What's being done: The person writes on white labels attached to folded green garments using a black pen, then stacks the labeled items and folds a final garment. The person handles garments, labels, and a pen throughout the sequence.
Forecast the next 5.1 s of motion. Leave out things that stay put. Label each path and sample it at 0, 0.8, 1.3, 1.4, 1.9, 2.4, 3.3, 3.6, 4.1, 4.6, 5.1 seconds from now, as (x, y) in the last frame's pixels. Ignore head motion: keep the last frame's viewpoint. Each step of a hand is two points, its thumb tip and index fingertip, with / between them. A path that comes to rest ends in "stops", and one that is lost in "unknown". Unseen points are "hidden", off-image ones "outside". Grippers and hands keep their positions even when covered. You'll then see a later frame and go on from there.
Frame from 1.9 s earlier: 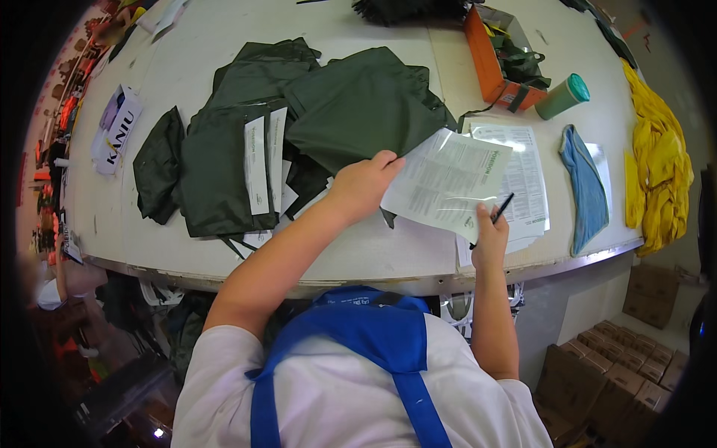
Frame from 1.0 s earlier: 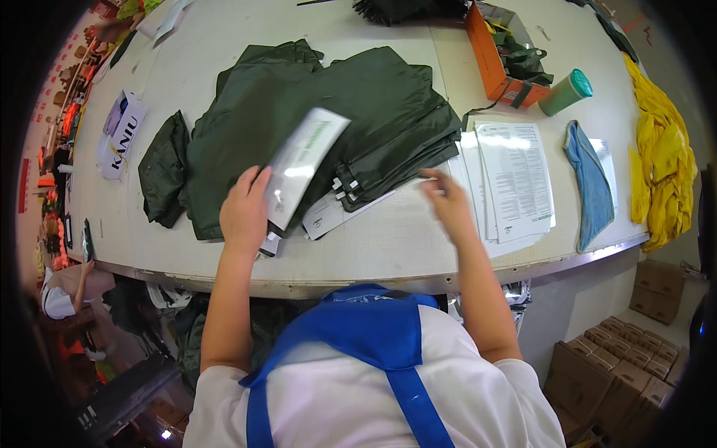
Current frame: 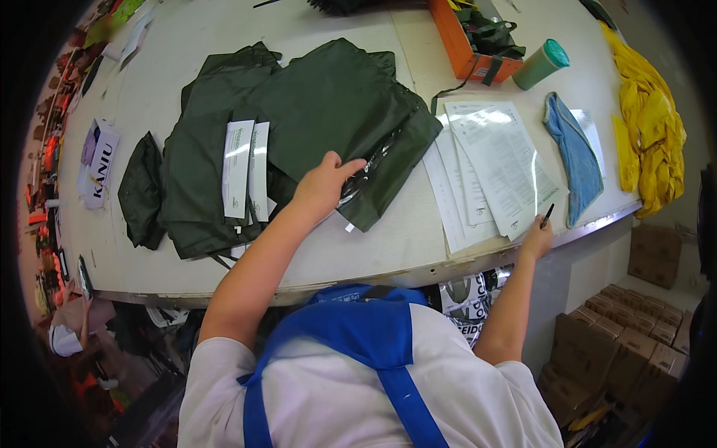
black pen: (546, 218) (525, 198) (533, 186) (528, 191) (453, 187) (508, 180) (544, 220) (559, 233) (515, 202) (438, 185) (538, 209)
laminated printed sheet: (504, 168) (424, 178) (433, 179) (437, 177) (408, 176) (88, 266) (277, 155) (244, 151) stops
dark green fabric pouch: (342, 118) (324, 111) (311, 107) (304, 111) (319, 140) (136, 207) (215, 162) (198, 153) stops
laminated printed sheet: hidden hidden hidden hidden (501, 158) (501, 158) (507, 166) (526, 163) (415, 192) (417, 174) (414, 175)
dark green fabric pouch: hidden hidden hidden hidden hidden (333, 97) (333, 97) (333, 97) (327, 88) (343, 125) (358, 132)
laminated printed sheet: hidden hidden hidden hidden hidden hidden hidden hidden (500, 146) (500, 146) (501, 161)
left hand: (341, 181)/(361, 167) (347, 170)/(346, 167) (356, 171)/(354, 168) (360, 171)/(359, 169) (387, 192)/(388, 189) (283, 228)/(277, 199) (283, 203)/(291, 184) (322, 146)/(322, 128) (334, 126)/(333, 121) (399, 172)/(399, 170) (379, 178)/(386, 151)
right hand: (536, 216)/(540, 222) (505, 207)/(511, 214) (516, 189)/(515, 186) (511, 191)/(514, 191) (433, 180)/(433, 178) (491, 180)/(507, 177) (535, 217)/(538, 223) (554, 218)/(551, 216) (493, 208)/(491, 210) (419, 185)/(416, 189) (519, 205)/(538, 218)

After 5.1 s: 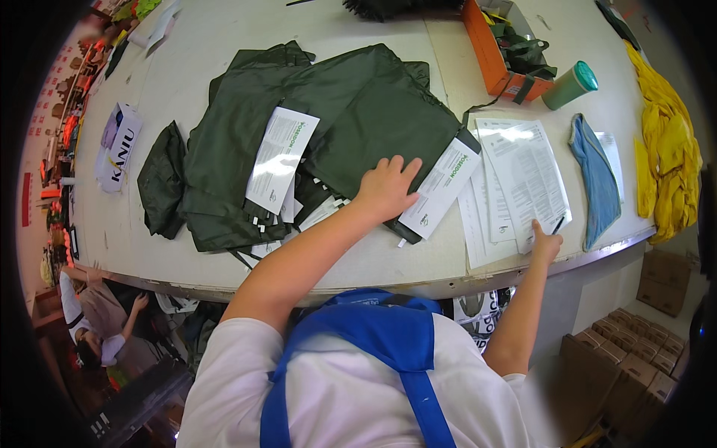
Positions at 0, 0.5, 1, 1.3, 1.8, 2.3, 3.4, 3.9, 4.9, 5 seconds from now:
black pen: (556, 228) (576, 247) (561, 228) (555, 221) (541, 204) (490, 197) (440, 87) (435, 98) (550, 51) (571, 49)
laminated printed sheet: (440, 188) (456, 151) (237, 138) (239, 109) stops
dark green fabric pouch: (387, 140) (426, 121) (199, 130) stops
laminated printed sheet: (524, 179) (555, 186) (478, 187) (459, 195) (440, 187) (449, 181) (267, 227) stops
dark green fabric pouch: hidden hidden (357, 109) (357, 109) (364, 94) (389, 135) (226, 180) stops
stack of green pouches: (364, 106) (364, 106) (364, 106) (364, 106) (364, 106) (364, 106) (368, 124) (376, 129) (455, 30) (481, 7)
left hand: (405, 189)/(414, 162) (364, 108)/(391, 90) (185, 149)/(198, 123) (343, 147)/(345, 132) (344, 132)/(339, 132) (409, 174)/(405, 170) (335, 204)/(327, 183) (341, 160)/(340, 158) (386, 45)/(372, 22) (405, 1)/outside
right hand: (538, 223)/(555, 236) (569, 231)/(566, 233) (542, 217)/(542, 218) (533, 216)/(531, 216) (517, 201)/(515, 203) (473, 192)/(475, 193) (424, 102)/(445, 91) (420, 113)/(431, 113) (521, 54)/(519, 46) (544, 46)/(540, 41)

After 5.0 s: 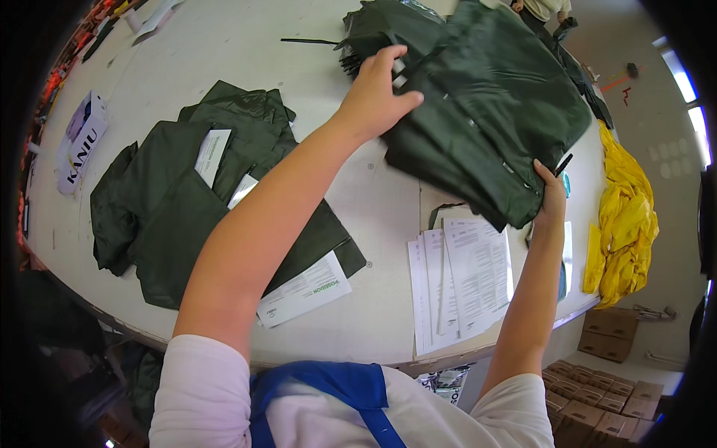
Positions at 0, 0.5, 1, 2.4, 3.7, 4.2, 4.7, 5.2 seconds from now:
black pen: (560, 168) (529, 193) (281, 186) (419, 211) (276, 327) (270, 304) (402, 132) (382, 123)
laminated printed sheet: (242, 190) (242, 190) (250, 211) hidden hidden hidden hidden hidden
laminated printed sheet: (212, 155) (212, 155) (209, 158) (348, 157) (338, 166) (338, 166) (378, 151) (390, 135)
dark green fabric pouch: (168, 157) (168, 157) (168, 159) (292, 130) (280, 142) (280, 142) (319, 120) (305, 124)
laminated printed sheet: (223, 297) (223, 297) (236, 290) (329, 282) (292, 291) stops
dark green fabric pouch: (179, 230) (179, 230) (186, 250) (307, 224) (267, 228) stops
stack of green pouches: (487, 112) (479, 136) (474, 139) stops
pile of green pouches with printed sheets: (224, 199) (224, 199) (210, 225) (302, 221) (295, 219) stops
left hand: (417, 97)/(401, 53) (251, 262)/(238, 231) (183, 281)/(165, 277) (236, 251)/(227, 236) (259, 343)/(264, 346) (248, 328)/(250, 336) (245, 287)/(253, 286) (261, 278)/(267, 281)
right hand: (534, 163)/(531, 152) (509, 187)/(511, 188) (270, 205)/(295, 181) (401, 215)/(427, 209) (271, 318)/(265, 326) (274, 291)/(265, 307) (388, 127)/(404, 120) (362, 130)/(389, 115)

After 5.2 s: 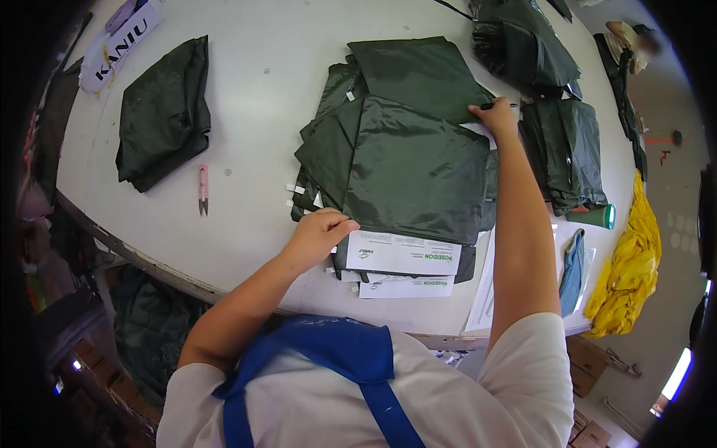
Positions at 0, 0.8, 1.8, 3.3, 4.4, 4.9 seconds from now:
black pen: (493, 106) hidden hidden (410, 192) (432, 264) (397, 290)
laminated printed sheet: hidden (553, 156) (521, 285) (397, 273) stops
dark green fabric pouch: hidden (617, 205) (585, 312) hidden (381, 223) (381, 223)
laminated printed sheet: (530, 129) (638, 134) (610, 232) (428, 226) stops
dark green fabric pouch: (417, 76) (653, 59) (614, 106) (451, 156) stops
left hand: (352, 225)/(353, 229) (361, 219)/(358, 220) (413, 198)/(426, 201) (393, 247)/(387, 238) (352, 265)/(347, 264) (357, 274)/(358, 277)

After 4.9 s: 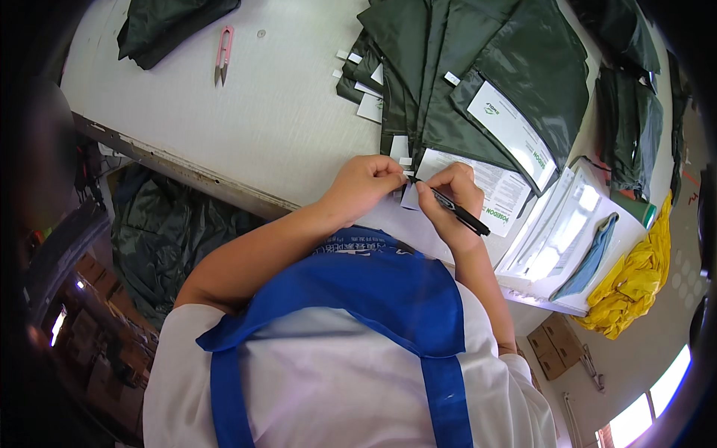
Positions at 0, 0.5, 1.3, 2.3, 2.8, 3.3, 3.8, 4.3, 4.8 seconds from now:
black pen: (453, 207) (460, 203) (492, 156) (483, 205) (477, 216) (509, 158) (514, 195) (492, 178) (499, 189)
laminated printed sheet: (487, 193) (487, 193) (487, 193) (409, 168) (374, 159) (278, 47) stops
laminated printed sheet: (512, 134) (512, 134) (512, 134) (520, 158) (419, 104) (301, 3) stops
dark green fabric pouch: (532, 78) (532, 78) (532, 78) (520, 63) (431, 9) outside hidden hidden hidden
left hand: (404, 178)/(403, 181) (399, 169)/(397, 172) (404, 171)/(405, 175) (452, 132)/(436, 150) (353, 62)/(354, 64) outside (438, 165)/(448, 142) (418, 167)/(439, 150) (416, 169)/(418, 154)
right hand: (419, 187)/(432, 191) (425, 181)/(437, 183) (477, 131)/(494, 111) (475, 187)/(476, 157) (443, 200)/(466, 164) (486, 144)/(513, 112) (491, 156)/(493, 138) (462, 156)/(470, 156) (467, 158)/(475, 161)

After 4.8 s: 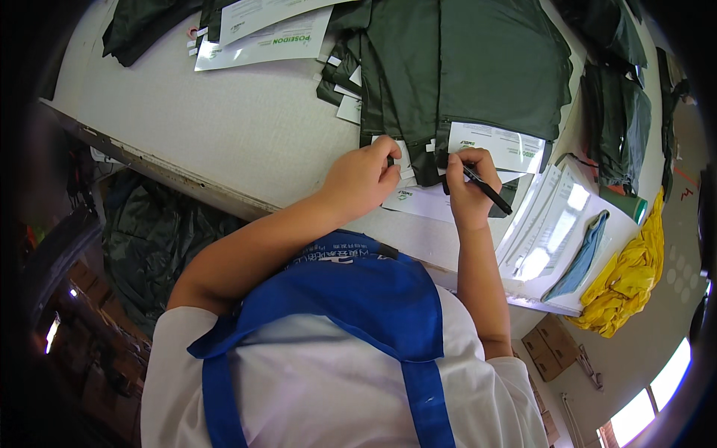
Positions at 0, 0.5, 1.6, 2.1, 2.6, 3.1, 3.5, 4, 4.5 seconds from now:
black pen: (482, 187) (491, 184) (464, 215) (451, 207) (468, 185) (478, 199) (471, 198) (521, 205) (469, 145)
laminated printed sheet: (497, 147) (497, 147) (497, 147) (497, 147) (497, 147) (501, 148) (494, 143) (453, 61) outside
dark green fabric pouch: (499, 67) (499, 67) (499, 67) (499, 67) (499, 67) (490, 58) (478, 50) (504, 4) outside
left hand: (397, 170)/(398, 155) (431, 155)/(423, 150) (399, 180)/(395, 175) (399, 176)/(398, 177) (410, 176)/(409, 177) (431, 120)/(416, 122) (439, 106)/(419, 98) outside (408, 156)/(403, 141)
right hand: (448, 158)/(456, 161) (459, 156)/(466, 159) (430, 186)/(440, 188) (420, 183)/(428, 184) (449, 169)/(462, 152) (467, 169)/(471, 167) (462, 172)/(466, 167) (516, 172)/(538, 152) (460, 128)/(485, 110)

